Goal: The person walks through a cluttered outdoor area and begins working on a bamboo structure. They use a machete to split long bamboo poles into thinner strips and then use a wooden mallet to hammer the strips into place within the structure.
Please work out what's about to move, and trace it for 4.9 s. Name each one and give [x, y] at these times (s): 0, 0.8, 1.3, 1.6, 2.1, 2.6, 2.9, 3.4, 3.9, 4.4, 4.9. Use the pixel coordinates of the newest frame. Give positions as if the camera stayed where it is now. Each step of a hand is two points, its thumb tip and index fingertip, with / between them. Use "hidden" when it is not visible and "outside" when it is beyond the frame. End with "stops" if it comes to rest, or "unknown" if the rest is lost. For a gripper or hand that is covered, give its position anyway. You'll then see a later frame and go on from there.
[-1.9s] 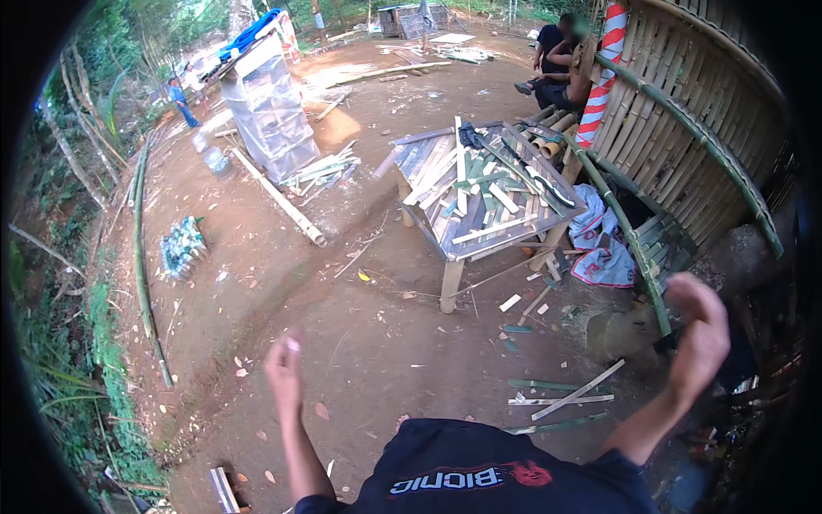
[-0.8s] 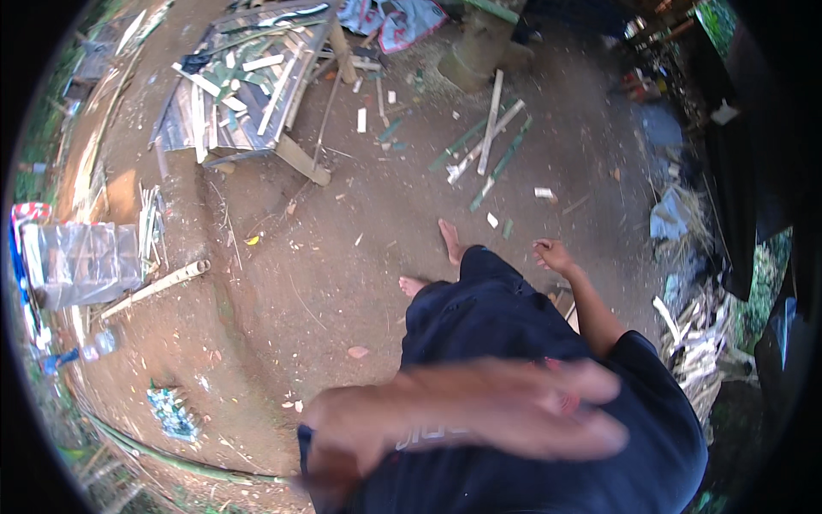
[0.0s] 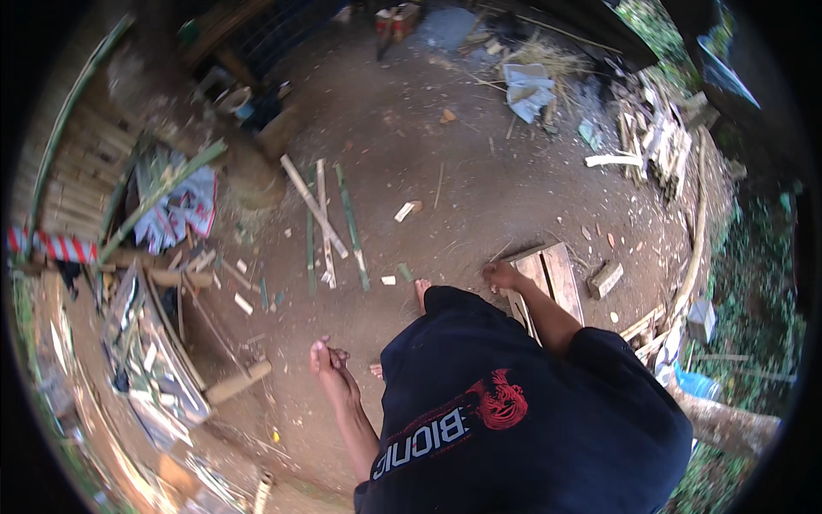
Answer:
left hand: [320, 344]/[325, 338] [374, 137]/[379, 142] [453, 86]/[451, 93] [486, 84]/[483, 91] [521, 74]/[518, 81] [522, 83]/[518, 88] [507, 103]/[503, 109] [501, 147]/[495, 154] [475, 201]/[470, 204] [409, 337]/[407, 333] [382, 348]/[382, 344]
right hand: [484, 271]/[487, 278] [531, 278]/[530, 288] [554, 196]/[549, 203] [581, 186]/[577, 194] [578, 202]/[573, 210] [585, 198]/[579, 205] [587, 186]/[583, 192] [571, 163]/[570, 168] [534, 136]/[536, 141] [478, 165]/[478, 167] [387, 173]/[391, 175]

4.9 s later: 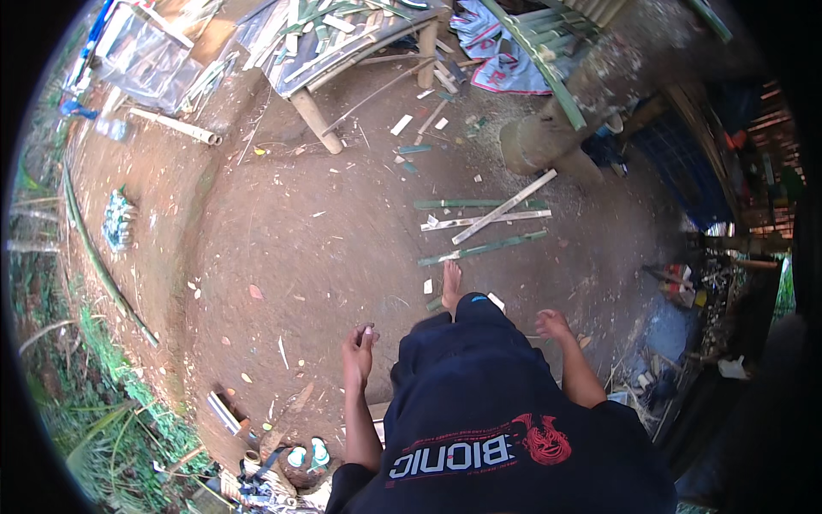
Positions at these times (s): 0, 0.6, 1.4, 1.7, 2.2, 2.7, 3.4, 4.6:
left hand: [369, 330]/[372, 326] [310, 268]/[317, 269] [224, 157]/[230, 161] [220, 133]/[225, 138] [197, 124]/[202, 126] [170, 136]/[175, 139] [170, 92]/[174, 96] [171, 70]/[172, 74]
right hand: [539, 311]/[536, 312] [482, 202]/[482, 206] [410, 170]/[411, 179] [327, 50]/[333, 57] [342, 151]/[343, 158] [254, 86]/[260, 94] [251, 76]/[253, 82] [229, 67]/[229, 71]

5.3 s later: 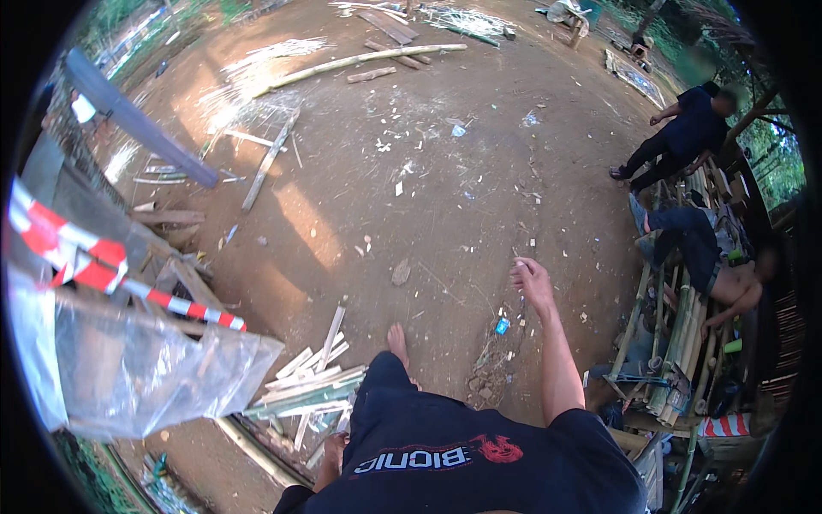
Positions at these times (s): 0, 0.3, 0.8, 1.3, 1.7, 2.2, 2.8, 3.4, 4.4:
left hand: [343, 434]/[348, 433] [346, 331]/[351, 336] [338, 213]/[341, 214] [361, 177]/[364, 181] [341, 114]/[344, 121] [335, 102]/[339, 103] [314, 82]/[317, 86] [310, 85]/[312, 87] [294, 82]/[299, 81]
right hand: [519, 266]/[514, 266] [514, 319]/[512, 323] [482, 242]/[480, 247] [471, 86]/[472, 91] [460, 119]/[461, 124] [420, 62]/[420, 68] [397, 57]/[397, 59] [360, 36]/[362, 40] [367, 36]/[369, 40]

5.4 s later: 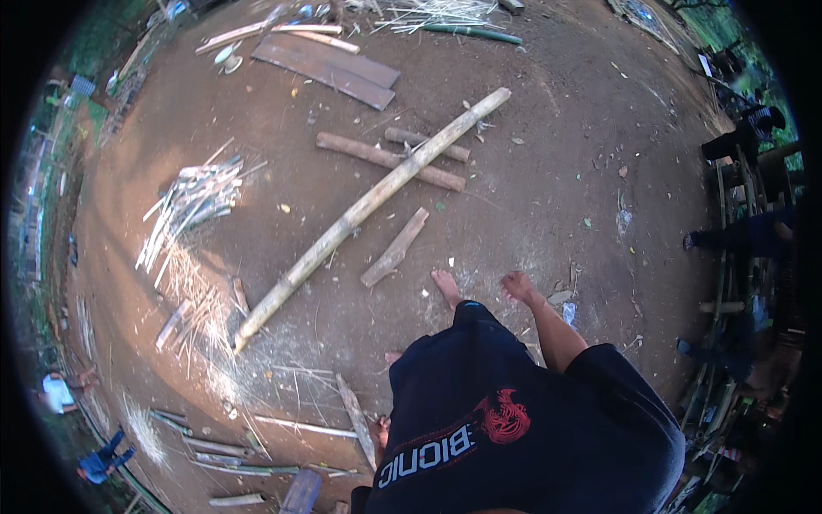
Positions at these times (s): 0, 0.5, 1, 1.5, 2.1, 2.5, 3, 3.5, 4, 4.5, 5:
left hand: [371, 412]/[376, 411] [388, 401]/[394, 396] [433, 426]/[434, 420] [544, 434]/[544, 428] [595, 403]/[590, 396] [589, 422]/[581, 419] [584, 464]/[584, 458] [623, 492]/[620, 490] [611, 510]/[608, 510] outside outside
right hand: [501, 278]/[501, 283] [513, 240]/[515, 244] [475, 240]/[481, 246] [416, 332]/[418, 326] [440, 411]/[441, 403] outside outside outside outside outside outside

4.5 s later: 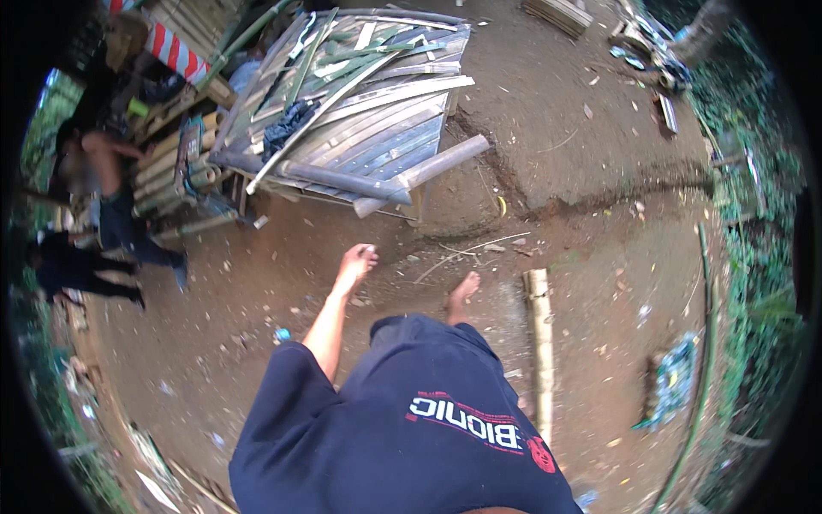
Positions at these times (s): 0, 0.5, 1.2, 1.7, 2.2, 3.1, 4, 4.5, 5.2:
long green split bamboo strip: [304, 57] [304, 57] [304, 57] [304, 57] [304, 57] [304, 57] [291, 16] outside outside
left hand: [373, 247]/[376, 249] [404, 324]/[408, 335] [454, 255]/[458, 261] [532, 147]/[538, 148] [474, 69]/[478, 74] [417, 7]/[417, 14] [308, 8]/[309, 14] outside outside
right hand: [499, 401]/[494, 401] [619, 163]/[614, 166] [616, 167]/[614, 171] [554, 10]/[555, 15] [543, 16]/[545, 25] outside outside outside outside

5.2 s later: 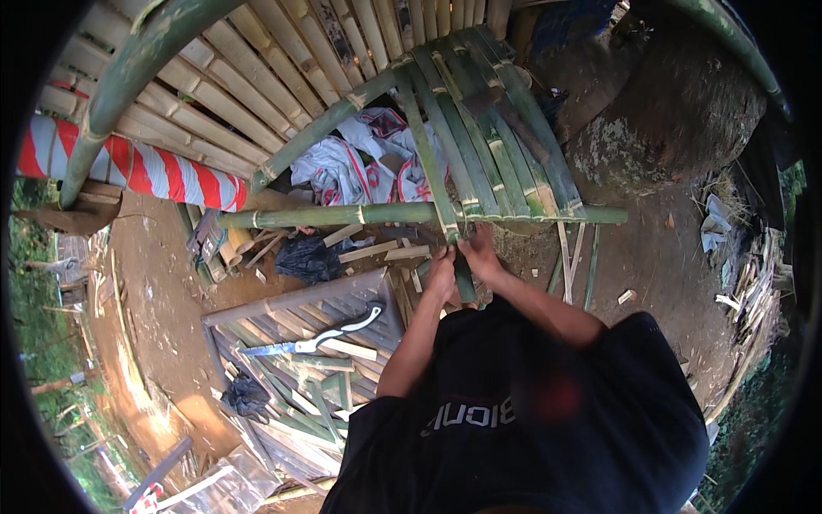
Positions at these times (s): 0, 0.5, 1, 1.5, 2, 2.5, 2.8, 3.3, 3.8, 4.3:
long green split bamboo strip: [430, 167] [445, 171] [443, 183] [443, 178] [441, 175] [441, 172] [438, 172] [442, 178] [399, 175] [376, 317]
left hand: [451, 246]/[456, 247] [469, 238]/[471, 241] [464, 240]/[465, 248] [464, 241]/[463, 248] [465, 244]/[467, 247] [466, 242]/[469, 247] [463, 242]/[464, 248] [464, 242]/[465, 247] [414, 249]/[420, 254] [295, 359]/[281, 352]
right hand: [461, 239]/[467, 234] [475, 259]/[472, 274] [466, 262]/[462, 274] [469, 261]/[463, 275] [470, 263]/[467, 279] [470, 261]/[470, 280] [468, 262]/[467, 282] [467, 261]/[467, 279] [439, 290]/[447, 286] [488, 263]/[501, 254]

